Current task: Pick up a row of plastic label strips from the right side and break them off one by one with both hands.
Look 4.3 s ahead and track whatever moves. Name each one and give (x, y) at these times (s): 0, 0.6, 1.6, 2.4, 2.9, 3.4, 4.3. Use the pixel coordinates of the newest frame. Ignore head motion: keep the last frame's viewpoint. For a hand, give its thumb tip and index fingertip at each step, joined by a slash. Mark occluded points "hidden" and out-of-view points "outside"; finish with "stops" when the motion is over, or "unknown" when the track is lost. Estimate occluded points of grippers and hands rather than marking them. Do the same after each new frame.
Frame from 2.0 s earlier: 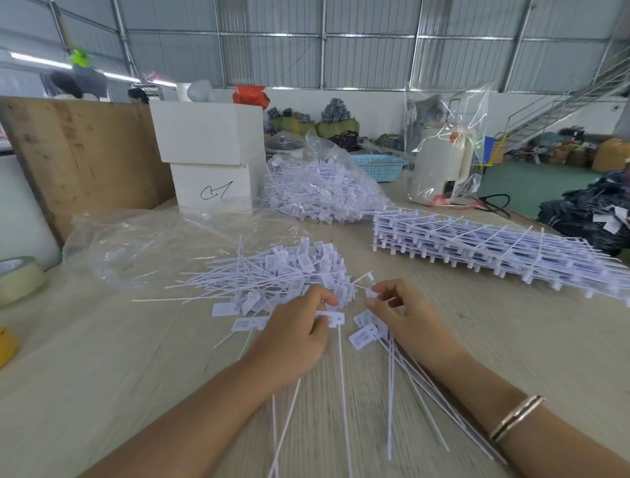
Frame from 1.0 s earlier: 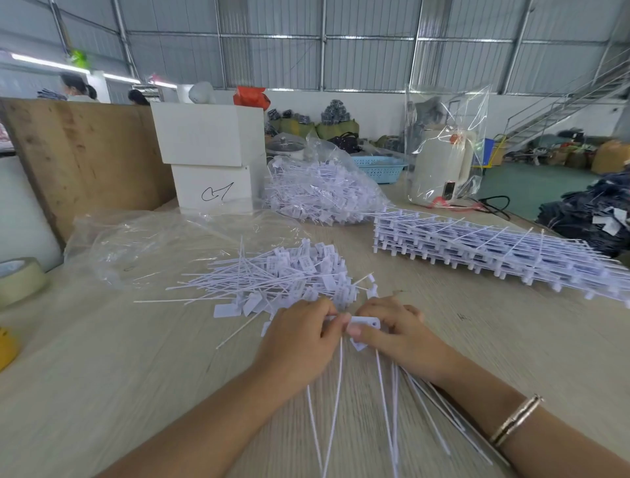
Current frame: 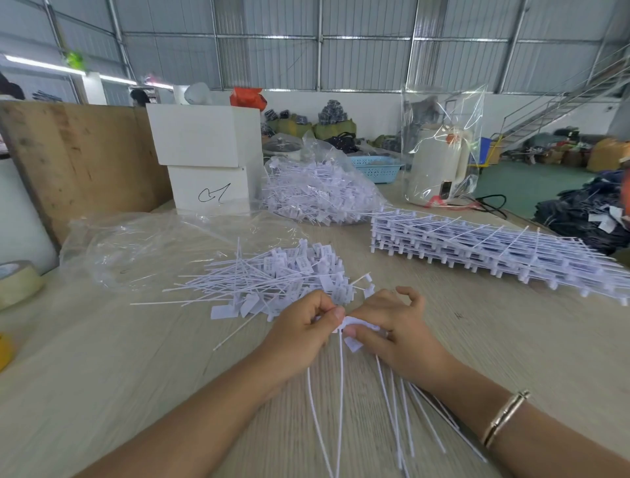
short white plastic label strip: (330, 324) (320, 324) (325, 322) (339, 339) (335, 335) (332, 335) (313, 323)
left hand: (341, 308)/(338, 323) (339, 304)/(336, 323) (339, 310)/(354, 293) (347, 325)/(330, 352) (339, 309)/(339, 336) (338, 308)/(339, 341) (322, 293)/(326, 329)
right hand: (343, 323)/(337, 332) (356, 310)/(354, 328) (343, 316)/(338, 323) (343, 335)/(353, 347) (340, 323)/(333, 331) (346, 322)/(332, 329) (351, 308)/(338, 317)

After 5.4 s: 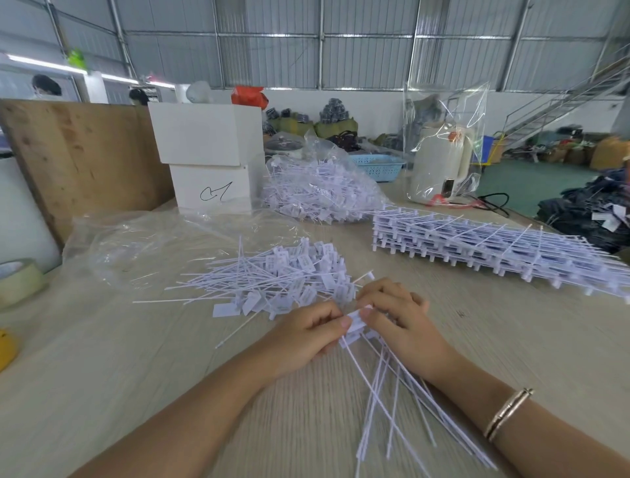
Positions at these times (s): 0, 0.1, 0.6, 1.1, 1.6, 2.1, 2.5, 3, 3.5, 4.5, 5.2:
short white plastic label strip: (349, 326) (352, 328) (346, 318) (335, 310) hidden hidden hidden hidden hidden hidden hidden
bunch of white plastic label ties: (392, 367) (392, 367) (392, 367) (392, 367) (388, 351) (372, 351) (329, 344) (291, 319) (286, 313) hidden hidden
left hand: (349, 319)/(343, 337) (351, 322)/(347, 339) (345, 307)/(348, 320) (337, 298)/(341, 306) (351, 298)/(338, 281) (344, 312)/(328, 317) (351, 350)/(340, 318) (309, 315)/(315, 267) (325, 309)/(318, 296) (391, 317)/(396, 318) (388, 268)/(398, 274)
right hand: (356, 308)/(353, 317) (348, 317)/(344, 321) (341, 319)/(339, 332) (347, 318)/(345, 331) (382, 277)/(380, 277) (377, 326)/(393, 351) (371, 347)/(344, 353) (383, 321)/(363, 329) (343, 349)/(324, 329) (425, 261)/(414, 244) (424, 249)/(418, 239)

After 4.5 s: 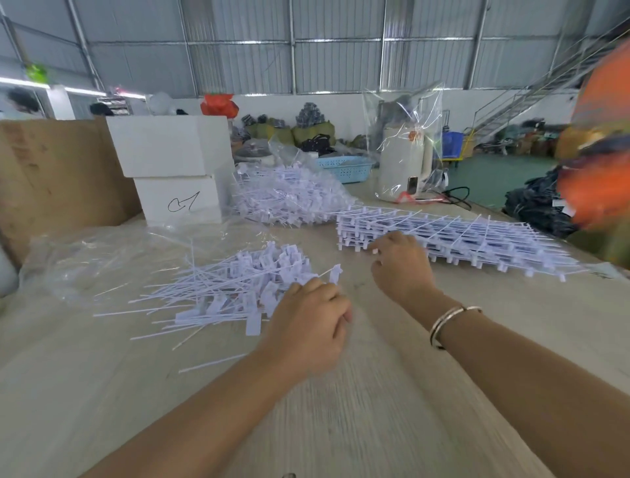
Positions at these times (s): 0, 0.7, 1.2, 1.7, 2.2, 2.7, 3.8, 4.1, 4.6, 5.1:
long white plastic label strip: hidden (384, 243) (312, 285) (223, 253) (243, 326) (210, 354) (197, 357) (191, 356) stops
left hand: (343, 312)/(351, 313) (343, 267)/(352, 271) (325, 231)/(334, 230) (257, 247)/(238, 262) (258, 301)/(245, 323) (338, 322)/(322, 309) (316, 328)/(319, 328) (319, 329)/(321, 329) (317, 316)/(317, 322) (316, 309)/(318, 319)
right hand: (381, 258)/(372, 241) (378, 246)/(373, 237) (396, 217)/(375, 246) (379, 234)/(365, 253) (347, 288)/(334, 289) (327, 299)/(316, 295) (315, 319)/(320, 333) (316, 319)/(318, 334) (318, 307)/(325, 326) (321, 304)/(322, 321)

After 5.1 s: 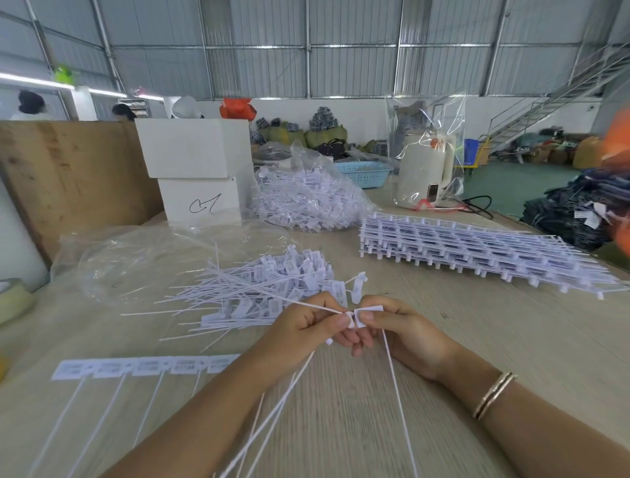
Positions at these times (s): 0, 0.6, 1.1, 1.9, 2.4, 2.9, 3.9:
long white plastic label strip: (222, 364) (209, 364) (225, 359) (231, 362) stops
left hand: (349, 319)/(350, 329) (333, 337)/(345, 326) (349, 327)/(349, 309) (346, 323)/(328, 348) (331, 315)/(329, 350) (332, 311)/(332, 342) (336, 333)/(341, 318)
right hand: (354, 313)/(355, 331) (349, 321)/(355, 322) (343, 317)/(349, 330) (345, 322)/(349, 333) (342, 321)/(336, 332) (347, 313)/(341, 328) (344, 316)/(341, 329)

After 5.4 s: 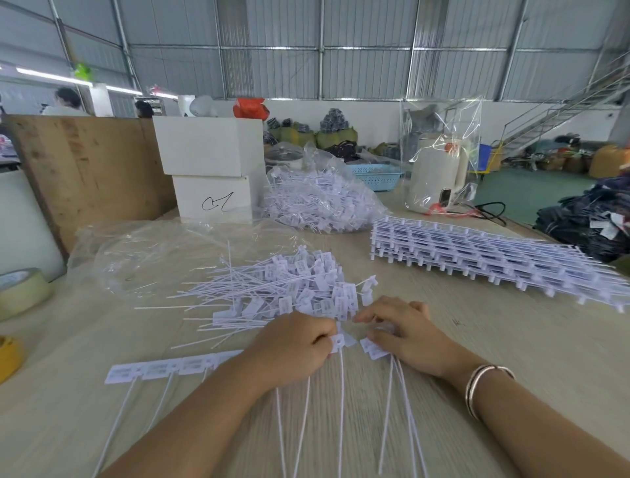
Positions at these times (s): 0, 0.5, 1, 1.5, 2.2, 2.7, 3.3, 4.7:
long white plastic label strip: (231, 360) (241, 357) (262, 340) (264, 346) (252, 343) (276, 341) (281, 346) (274, 338)
left hand: (328, 336)/(318, 353) (342, 327)/(341, 340) (351, 325)/(347, 336) (343, 316)/(332, 342) (328, 321)/(328, 332) (348, 325)/(345, 311) (341, 319)/(335, 348) (333, 307)/(327, 336)
right hand: (363, 330)/(351, 321) (342, 331)/(347, 346) (343, 331)/(354, 345) (345, 326)/(347, 333) (364, 330)/(367, 322) (350, 320)/(352, 330) (343, 331)/(348, 339) (371, 310)/(366, 321)

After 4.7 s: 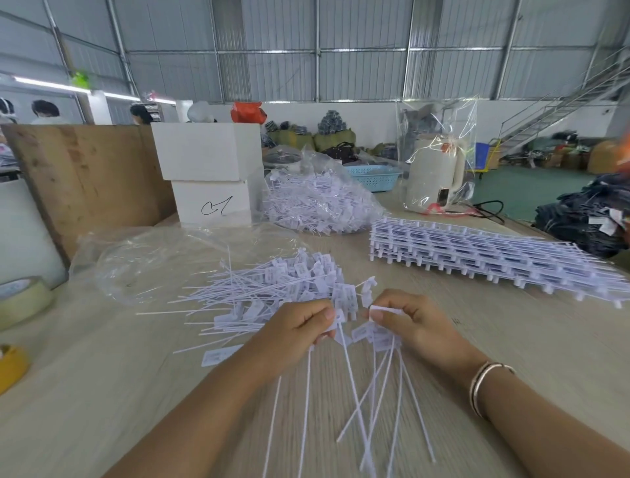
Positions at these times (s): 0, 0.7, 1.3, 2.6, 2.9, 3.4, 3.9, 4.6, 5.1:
long white plastic label strip: (276, 341) (290, 342) (309, 339) (284, 331) (285, 335) (306, 340) (323, 336) (323, 336) (306, 331)
small bunch of white plastic label ties: (388, 357) (388, 357) (388, 357) (388, 357) (404, 365) (407, 377) stops
left hand: (333, 309)/(328, 338) (343, 328)/(341, 327) (344, 327)/(329, 350) (316, 310)/(316, 328) (326, 320)/(331, 321) (334, 321)/(341, 321) (345, 323)/(325, 347) (336, 315)/(335, 344) (317, 319)/(318, 339)
right hand: (370, 311)/(366, 323) (345, 325)/(344, 335) (341, 340)/(347, 347) (358, 324)/(354, 327) (371, 338)/(359, 340) (344, 332)/(353, 345) (338, 338)/(341, 348) (342, 328)/(335, 339) (360, 329)/(366, 332)

